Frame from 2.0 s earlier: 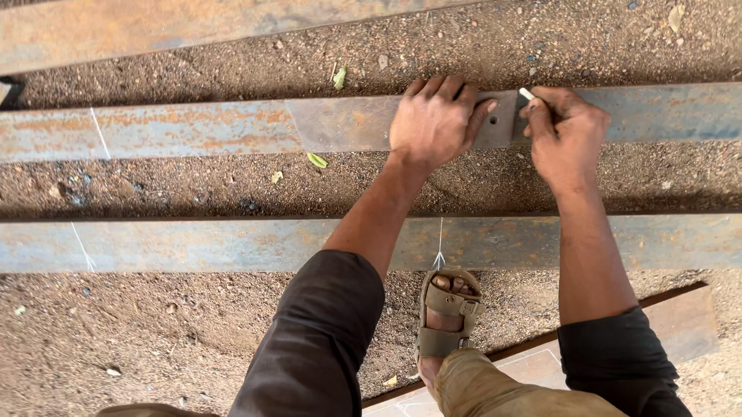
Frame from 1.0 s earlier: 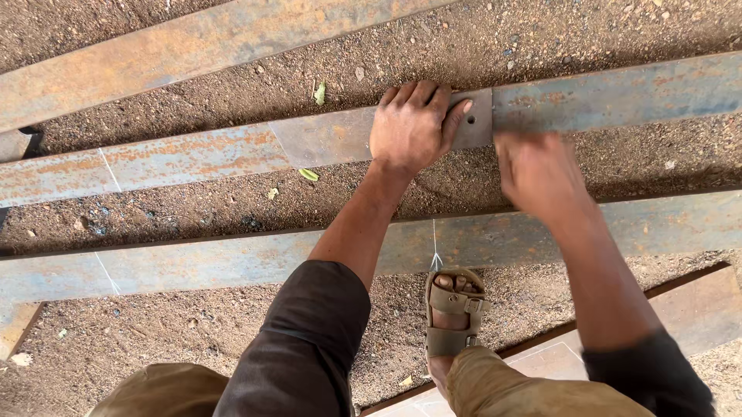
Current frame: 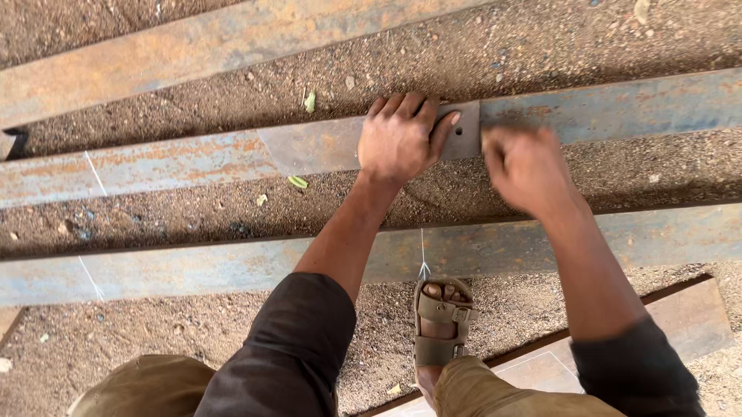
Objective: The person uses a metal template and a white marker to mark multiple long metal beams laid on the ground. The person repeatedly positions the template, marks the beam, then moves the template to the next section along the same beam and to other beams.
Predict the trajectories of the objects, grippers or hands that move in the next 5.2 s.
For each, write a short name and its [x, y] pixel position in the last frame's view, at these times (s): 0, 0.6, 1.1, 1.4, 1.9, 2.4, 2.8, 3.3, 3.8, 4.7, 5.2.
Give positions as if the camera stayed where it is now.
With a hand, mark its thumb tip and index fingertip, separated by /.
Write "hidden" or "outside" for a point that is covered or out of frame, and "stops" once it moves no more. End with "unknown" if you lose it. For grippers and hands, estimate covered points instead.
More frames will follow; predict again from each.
flat metal template with two holes: [372, 140] [374, 139] [375, 127] [372, 127] [373, 138] [373, 147] [446, 145] [559, 138] [577, 118] [566, 120] [561, 122]
white chalk marker: [529, 80] [590, 67] [617, 33] [606, 27] [618, 37] [631, 48] [602, 128] [660, 98] [644, 94] [632, 100] [626, 100]
left hand: [453, 117]/[430, 114] [452, 115]/[427, 117] [455, 104]/[434, 92] [451, 102]/[427, 92] [464, 123]/[427, 99] [400, 175]/[393, 112] [488, 154]/[407, 126] [610, 116]/[495, 164] [560, 136]/[556, 77] [551, 138]/[564, 110] [549, 130]/[558, 102]
right hand: [489, 151]/[489, 157] [583, 63]/[588, 69] [629, 34]/[620, 27] [617, 30]/[607, 22] [616, 23]/[615, 20] [631, 51]/[635, 54] [598, 137]/[590, 123] [621, 140]/[656, 93] [648, 152]/[632, 78] [637, 155]/[615, 84] [638, 150]/[613, 88]

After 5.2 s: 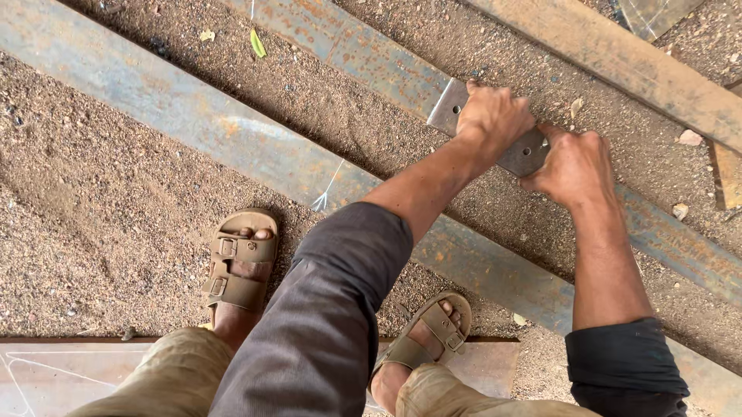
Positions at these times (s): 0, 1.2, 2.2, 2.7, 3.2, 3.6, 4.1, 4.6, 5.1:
flat metal template with two holes: [496, 133] [514, 139] [515, 139] [512, 138] [510, 139] [518, 144] stops
white chalk marker: [544, 142] [577, 161] [581, 162] [579, 160] [578, 162] [593, 173] [592, 175] [644, 187] [602, 174]
left hand: [486, 132]/[503, 115] [468, 148]/[517, 109] [480, 137]/[518, 106] [481, 147]/[522, 108] [474, 136]/[514, 108] [499, 130]/[514, 115] [486, 130]/[506, 111] [582, 164]/[556, 149] [582, 154]/[556, 148]
right hand: [532, 185]/[540, 130] [547, 203]/[577, 143] [547, 204]/[580, 152] [547, 202]/[578, 151] [546, 200]/[583, 151] [562, 215]/[593, 151] [568, 205]/[597, 156] [636, 197]/[648, 187] [610, 184]/[608, 176]

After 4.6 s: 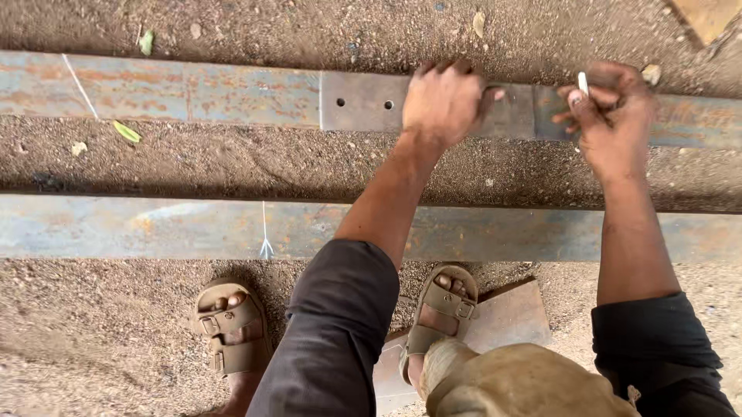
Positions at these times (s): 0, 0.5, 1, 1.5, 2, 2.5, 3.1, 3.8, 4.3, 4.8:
flat metal template with two holes: [428, 107] [429, 106] [441, 103] [445, 102] [450, 101] [450, 105] [450, 103] [449, 97] [444, 99] [440, 94]
white chalk marker: [583, 85] [535, 87] [536, 89] [538, 83] [535, 100] [547, 87] [549, 171] [533, 194] [645, 66] [654, 46]
left hand: [503, 93]/[472, 85] [498, 83]/[470, 86] [499, 80]/[474, 77] [500, 78]/[471, 82] [504, 78]/[475, 82] [502, 79]/[475, 83] [505, 79]/[476, 83] [504, 78]/[475, 84] [499, 77]/[471, 81] [496, 74]/[465, 77]
right hand: [578, 99]/[586, 82] [549, 94]/[542, 87] [543, 95]/[545, 85] [543, 89]/[546, 80] [546, 112]/[534, 104] [556, 90]/[548, 82] [554, 177]/[540, 167] [550, 192]/[542, 194] [651, 68]/[658, 63] [659, 50]/[656, 46]

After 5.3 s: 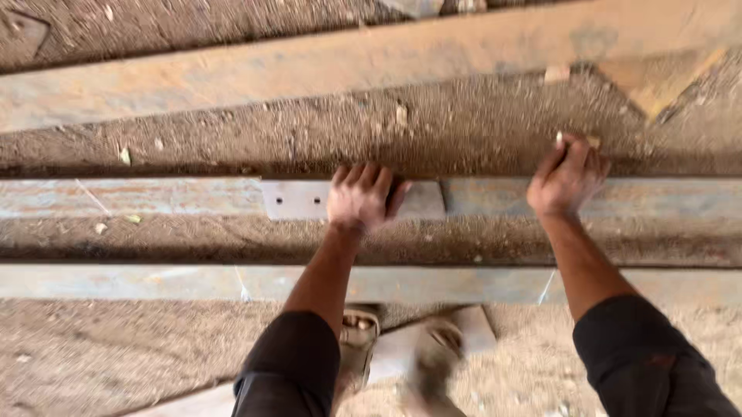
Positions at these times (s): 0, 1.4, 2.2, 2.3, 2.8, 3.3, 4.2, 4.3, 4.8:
flat metal template with two holes: [354, 199] [495, 218] [552, 236] [547, 218] [519, 210] stops
white chalk marker: [559, 137] [645, 237] hidden hidden hidden hidden hidden hidden hidden
left hand: [404, 180]/[382, 179] [549, 232]/[446, 155] [621, 289]/[551, 241] [595, 255]/[572, 213] [528, 221]/[538, 198] [532, 224]/[547, 199] [530, 216]/[540, 200] stops
right hand: [561, 141]/[562, 136] [619, 251]/[622, 238] [587, 214]/[588, 185] [591, 211]/[588, 185] [564, 243]/[564, 197] [561, 244]/[559, 195] [562, 246]/[566, 191] stops

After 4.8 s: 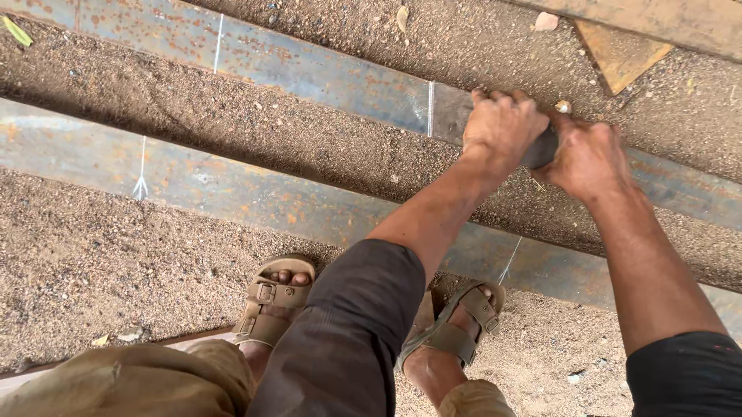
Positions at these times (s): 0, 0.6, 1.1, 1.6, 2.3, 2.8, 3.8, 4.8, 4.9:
flat metal template with two holes: [496, 127] [492, 126] [493, 128] [504, 131] [510, 137] [510, 140] [536, 139] [531, 138] [540, 138]
white chalk marker: hidden hidden hidden [583, 119] [609, 129] [612, 133] [620, 146] [623, 162] [629, 150]
left hand: [511, 132]/[517, 119] [505, 139]/[513, 118] [509, 140]/[515, 119] [497, 137]/[515, 117] [484, 145]/[505, 125] [499, 156]/[512, 107] [600, 121]/[563, 128] [587, 119]/[564, 117] [595, 118]/[558, 128]
right hand: [535, 174]/[543, 108] [537, 169]/[549, 109] [534, 171]/[552, 118] [555, 189]/[568, 115] [579, 196]/[600, 131] [571, 184]/[597, 147] [624, 153]/[622, 148] [626, 175]/[619, 171] [637, 156]/[630, 150]

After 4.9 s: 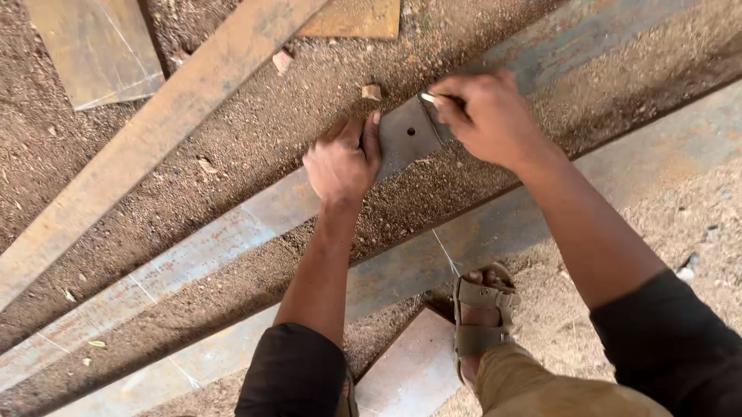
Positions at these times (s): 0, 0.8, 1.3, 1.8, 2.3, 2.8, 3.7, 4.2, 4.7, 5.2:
flat metal template with two holes: [345, 168] [350, 167] [347, 176] [347, 164] [355, 161] [337, 169] [350, 173] [344, 176] [401, 189] [399, 183]
white chalk marker: [429, 98] [500, 106] outside hidden hidden hidden outside [572, 54] [482, 119] [451, 186]
left hand: [370, 108]/[360, 137] [375, 101]/[364, 101] [372, 117]/[366, 137] [369, 114]/[364, 137] [372, 108]/[368, 131] [368, 94]/[352, 112] [420, 159]/[345, 107] [382, 194]/[341, 151] [435, 169]/[321, 162] [431, 172]/[311, 174]
right hand: [439, 99]/[433, 95] [517, 109]/[513, 100] outside outside outside outside outside [574, 67]/[563, 68] [477, 147]/[468, 104] [427, 246]/[444, 191]

